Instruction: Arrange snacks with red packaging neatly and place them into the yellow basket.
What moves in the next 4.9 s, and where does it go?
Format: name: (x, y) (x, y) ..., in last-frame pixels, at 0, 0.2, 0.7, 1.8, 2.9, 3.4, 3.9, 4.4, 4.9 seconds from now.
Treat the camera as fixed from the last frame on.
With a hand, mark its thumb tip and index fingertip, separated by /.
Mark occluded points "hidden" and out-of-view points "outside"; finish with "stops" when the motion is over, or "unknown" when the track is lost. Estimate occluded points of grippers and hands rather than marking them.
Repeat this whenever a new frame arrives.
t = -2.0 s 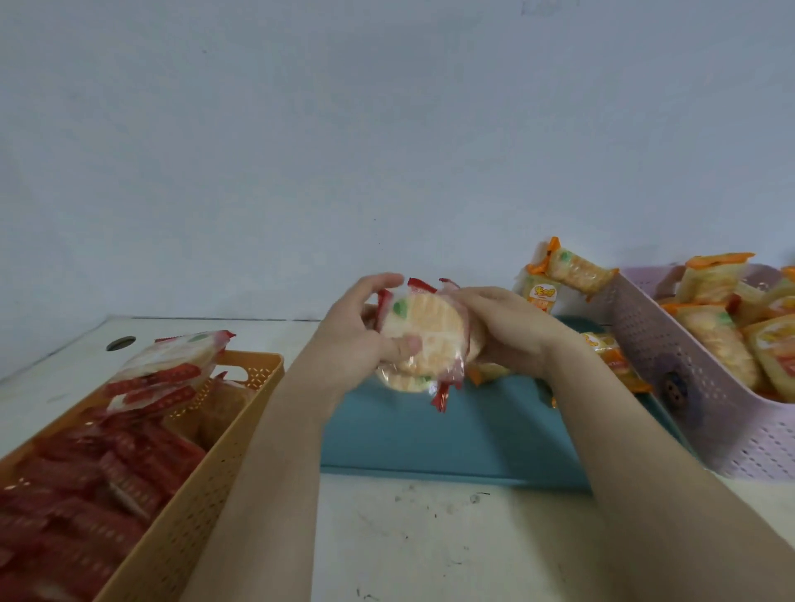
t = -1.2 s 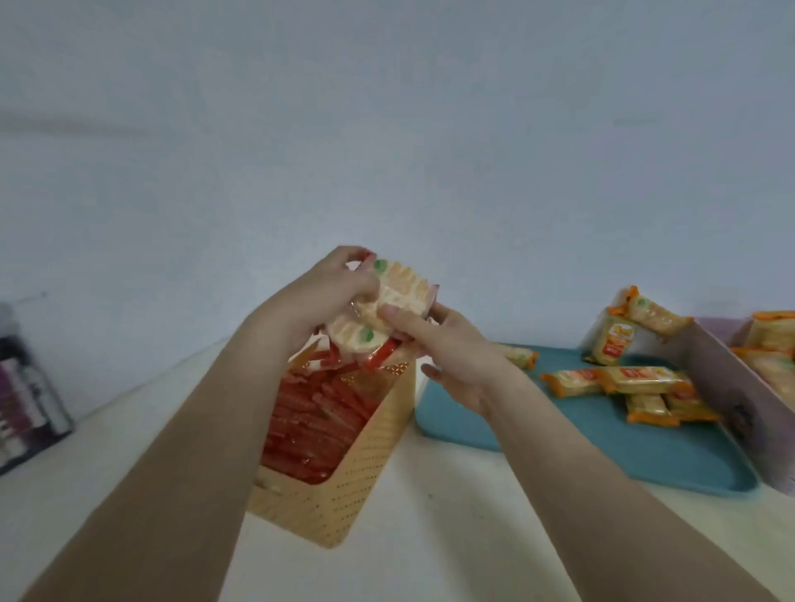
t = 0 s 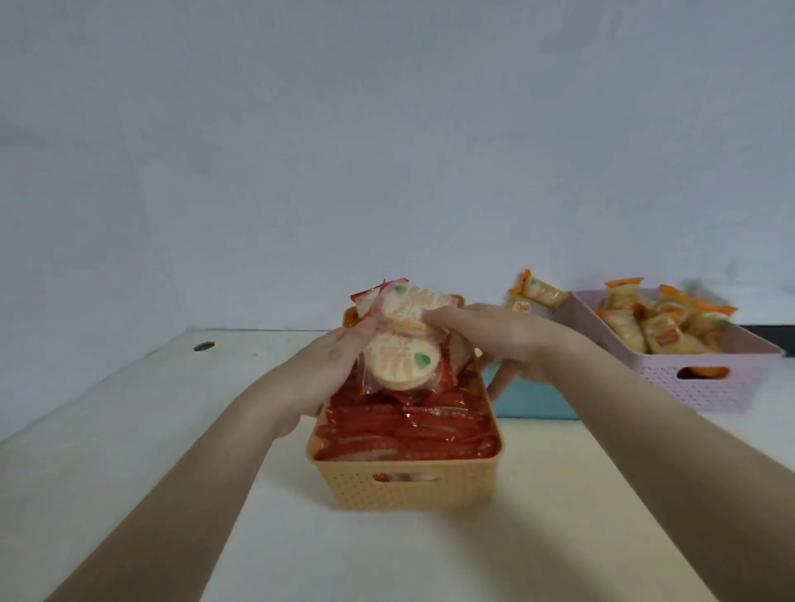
yellow perforated basket: (405, 422) (478, 462) (478, 454) stops
red-edged round rice cracker packet: (401, 360) (475, 395) (469, 406) (447, 459) stops
red-edged round rice cracker packet: (416, 310) (485, 348) (500, 349) (497, 398) stops
red-edged round rice cracker packet: (301, 337) (301, 337) (301, 337) (444, 342) (488, 291) (468, 310) (467, 307) (442, 342) (443, 370)
red-edged round rice cracker packet: (296, 355) (296, 355) (296, 355) (296, 355) (461, 327) (437, 317) (436, 363) (432, 372) (421, 378)
left hand: (378, 308)/(388, 336) (442, 345)/(441, 375) (488, 382)/(474, 348) (447, 317)/(437, 290) (427, 304)/(433, 284) (455, 330)/(447, 286) (442, 364)/(449, 362) (431, 365)/(436, 359) (436, 358)/(435, 349)
right hand: (426, 313)/(435, 346) (501, 355)/(500, 384) (511, 356)/(505, 330) (446, 337)/(462, 303) (483, 313)/(483, 291) (477, 300)/(477, 279) (487, 308)/(493, 291) (457, 333)/(456, 319) (449, 350)/(424, 357)

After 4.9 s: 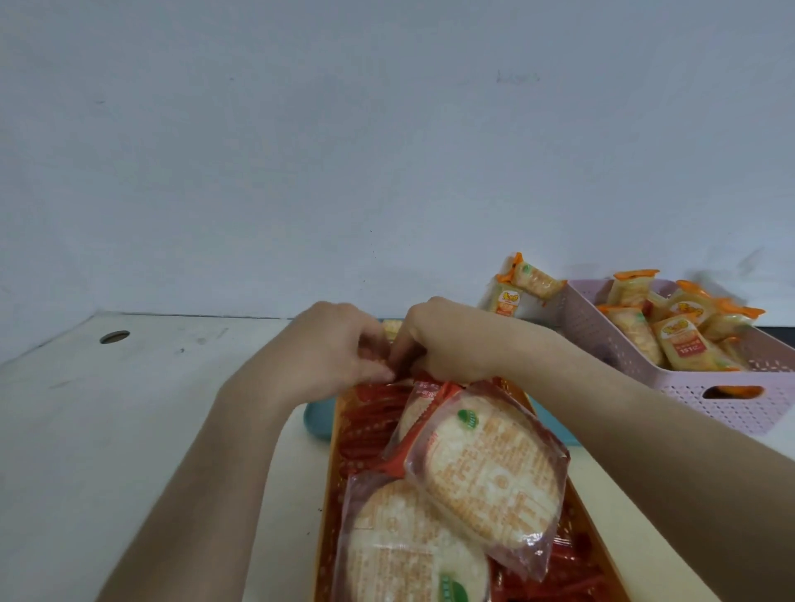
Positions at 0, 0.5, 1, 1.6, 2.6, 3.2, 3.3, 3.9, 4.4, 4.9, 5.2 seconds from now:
red-edged round rice cracker packet: (491, 470) (491, 470) (491, 470) (491, 470) (473, 428) (452, 292) (470, 315) (479, 364) (486, 378) hidden hidden
red-edged round rice cracker packet: (404, 376) (450, 369) (453, 342) (385, 358) hidden hidden hidden hidden hidden hidden hidden
red-edged round rice cracker packet: hidden hidden hidden hidden (530, 448) (543, 340) (552, 298) (502, 297) (491, 330) (487, 346) hidden
red-edged round rice cracker packet: (420, 415) (420, 415) (420, 415) (420, 415) (420, 415) (420, 415) (420, 415) (420, 415) (420, 415) (420, 415) (456, 428)
left hand: (397, 372)/(395, 360) (420, 387)/(422, 373) (412, 380)/(422, 382) (384, 355)/(369, 342) (476, 427)/(449, 382) (426, 287)/(429, 259) (451, 309)/(464, 280) (449, 347)/(479, 329) (468, 361)/(479, 348) (514, 394)/(501, 390) (484, 451)/(469, 385)
right hand: (414, 359)/(380, 368) (458, 369)/(449, 370) (431, 332)/(427, 317) (386, 339)/(368, 316) (482, 378)/(460, 347) (563, 321)/(537, 286) (581, 287)/(562, 266) (515, 271)/(505, 243) (479, 308)/(465, 294) (460, 326)/(456, 325) (481, 382)/(441, 391)

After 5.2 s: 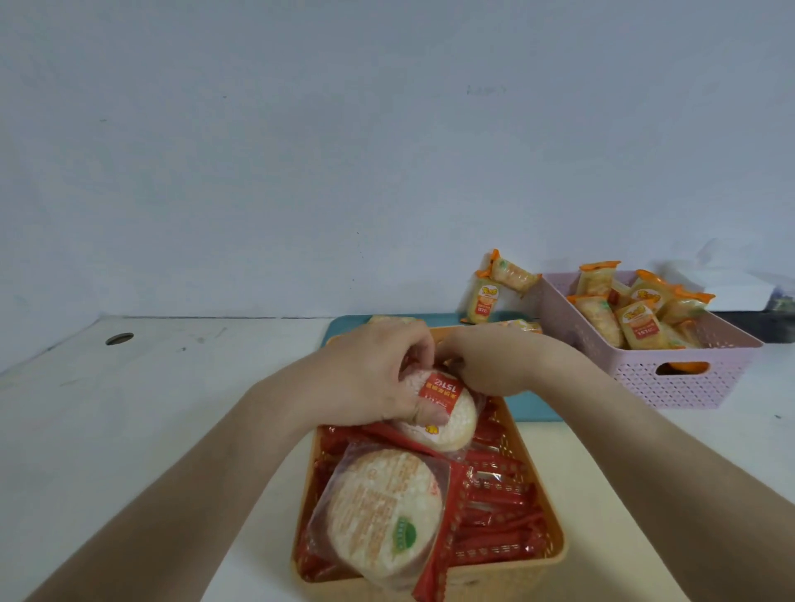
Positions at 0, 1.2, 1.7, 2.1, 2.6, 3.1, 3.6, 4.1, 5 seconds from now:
red-edged round rice cracker packet: (384, 511) (425, 389) (456, 301) (430, 341) hidden hidden hidden hidden hidden
red-edged round rice cracker packet: (436, 410) (428, 328) (412, 362) hidden hidden hidden hidden hidden hidden
left hand: (448, 418)/(437, 363) (425, 327)/(438, 312) (443, 355)/(451, 353) (415, 345)/(425, 344) (414, 398)/(404, 341) (403, 414)/(393, 356) (416, 444)/(413, 417) (372, 402)/(374, 372) (380, 557)/(397, 552)
right hand: (453, 364)/(418, 374) (424, 398)/(417, 409) (456, 296)/(465, 285) (441, 341)/(431, 340) (409, 383)/(419, 329) (404, 395)/(404, 344) (424, 434)/(415, 419) (451, 397)/(437, 359) (448, 537)/(438, 533)

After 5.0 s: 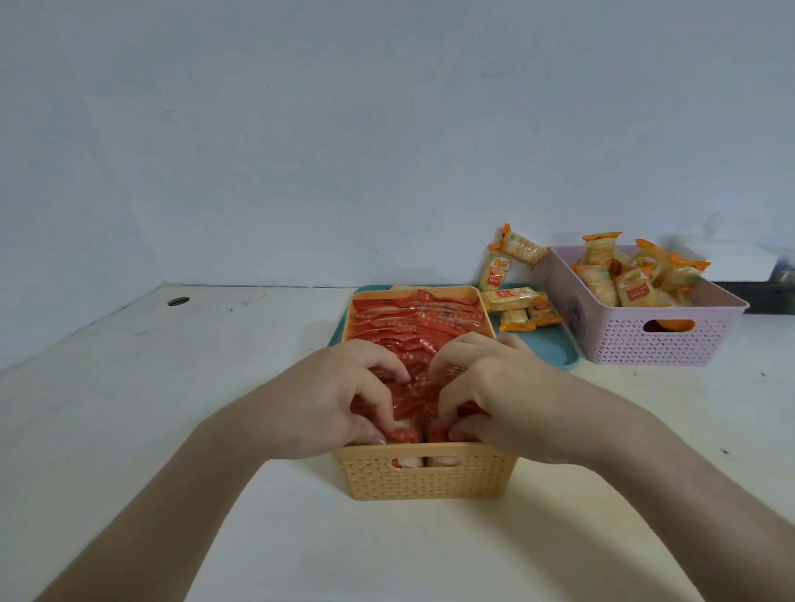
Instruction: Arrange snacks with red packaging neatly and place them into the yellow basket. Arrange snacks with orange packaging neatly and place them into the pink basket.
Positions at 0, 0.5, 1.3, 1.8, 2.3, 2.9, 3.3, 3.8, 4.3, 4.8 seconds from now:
yellow perforated basket: (422, 391) (424, 393) (265, 337) (270, 328) (279, 301) stops
pink perforated basket: (640, 307) (640, 307) (640, 307) (640, 307) (640, 307) (635, 321) (636, 322) (625, 312) (557, 327) (501, 365)
orange snack packet: (523, 248) (523, 248) (523, 248) (523, 248) (523, 248) (523, 248) (523, 248) (462, 267) hidden hidden
orange snack packet: (494, 271) (494, 271) (494, 271) (494, 271) (494, 271) (494, 271) (498, 267) (428, 275) hidden hidden
orange snack packet: hidden hidden (459, 305) (459, 305) (459, 305) (459, 305) (446, 306) (418, 311) (365, 325) (365, 325)
orange snack packet: (511, 298) (511, 298) (511, 298) (511, 298) (511, 298) (502, 300) (460, 290) (435, 293) hidden hidden
orange snack packet: hidden (635, 291) (635, 291) (635, 291) (635, 291) (635, 291) (641, 289) (641, 273) (560, 294) (492, 361)
left hand: (386, 440)/(398, 433) (376, 387)/(375, 356) (194, 307)/(205, 292) (301, 301)/(307, 294) (321, 287)/(330, 280) (552, 332)/(562, 306) (536, 295)/(536, 280) (501, 302)/(495, 288) (468, 273)/(476, 273) (456, 298)/(459, 299)
right hand: (438, 425)/(431, 424) (466, 362)/(459, 338) (275, 311)/(274, 287) (297, 294)/(294, 293) (385, 313)/(382, 294) (567, 285)/(563, 276) (583, 301)/(572, 294) (577, 278)/(581, 265) (485, 303)/(478, 295) (487, 276)/(469, 284)

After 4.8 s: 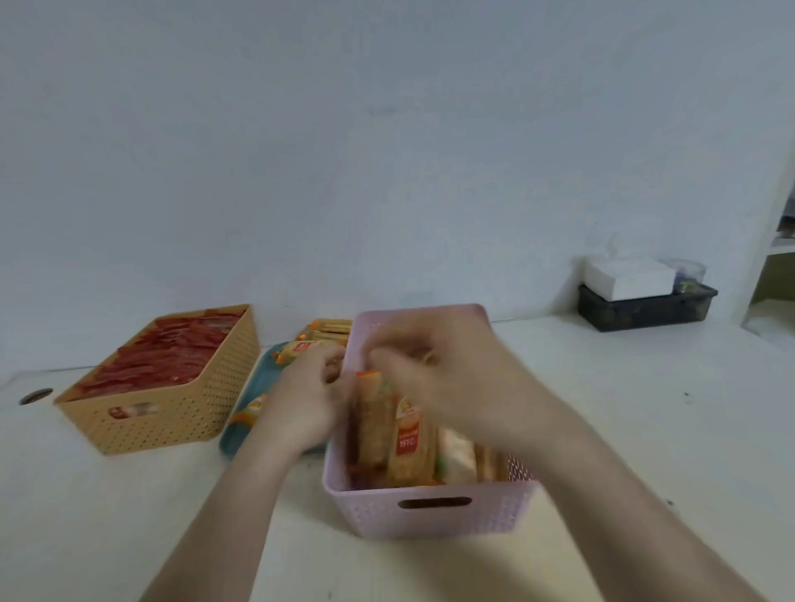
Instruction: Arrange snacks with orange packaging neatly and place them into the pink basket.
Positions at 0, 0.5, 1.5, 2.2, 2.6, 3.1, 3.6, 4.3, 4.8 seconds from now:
pink perforated basket: (429, 428) (421, 480) (411, 449) stops
orange snack packet: (411, 437) (398, 489) (376, 489) (388, 486) (390, 451) (342, 509) stops
orange snack packet: hidden (445, 493) (427, 470) (437, 475) (436, 453) (419, 493) stops
orange snack packet: hidden hidden hidden hidden hidden hidden (467, 448) (483, 474) (483, 474)
orange snack packet: hidden hidden hidden hidden hidden hidden (382, 376) (374, 380) (430, 425)
orange snack packet: hidden hidden hidden hidden hidden (368, 437) (368, 437) (383, 448) (382, 443)
orange snack packet: hidden hidden hidden hidden hidden hidden (335, 426) (352, 450) hidden
left hand: (361, 365)/(368, 363) (368, 421)/(358, 376) (395, 499)/(418, 450) (401, 478)/(407, 466) (403, 468)/(403, 446) (401, 431)/(405, 436) (447, 478)/(399, 524) (376, 461)/(386, 415) (399, 453)/(394, 411)
right hand: (376, 353)/(356, 365) (416, 421)/(391, 349) (409, 470)/(382, 424) (432, 456)/(393, 435) (434, 450)/(403, 426) (445, 418)/(429, 427) (425, 441)/(443, 424) (386, 403)/(355, 354) (405, 418)/(431, 411)

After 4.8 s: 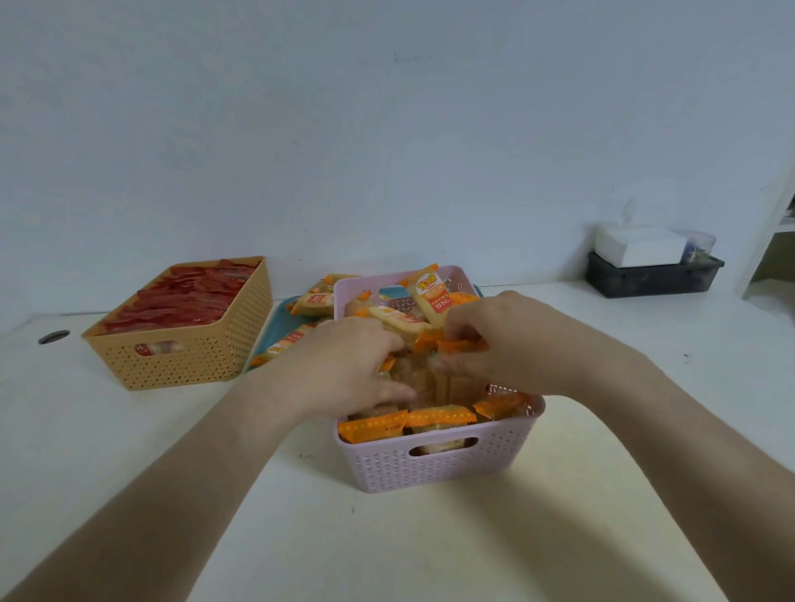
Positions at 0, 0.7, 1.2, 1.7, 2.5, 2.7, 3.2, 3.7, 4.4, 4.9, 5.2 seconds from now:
orange snack packet: (455, 360) (486, 378) (486, 378) (486, 378) (486, 378) (486, 378) (486, 378) (486, 378) hidden hidden hidden
orange snack packet: (407, 376) (441, 393) (431, 389) stops
orange snack packet: hidden hidden (442, 343) (432, 339) (437, 358) (414, 360) (425, 362) (430, 370) (416, 368) stops
orange snack packet: hidden (434, 296) (434, 296) (437, 299) (442, 304) (446, 267) stops
orange snack packet: hidden hidden hidden hidden hidden hidden hidden hidden hidden (421, 348) (375, 349)
left hand: (420, 389)/(414, 354) (445, 384)/(439, 405) (405, 368)/(381, 349) (400, 376)/(401, 335) (444, 358)/(441, 364) (420, 361)/(433, 364) (437, 354)/(414, 390) (443, 354)/(435, 380) (405, 383)/(408, 383) (424, 357)/(424, 347) (365, 354)/(403, 347)
right hand: (430, 354)/(454, 350) (445, 322)/(477, 350) (459, 308)/(438, 277) (420, 344)/(407, 314) (451, 351)/(444, 361) (423, 348)/(409, 327) (418, 354)/(393, 327) (457, 330)/(446, 303) (418, 351)/(413, 363) (420, 358)/(417, 370) (419, 358)/(420, 352)

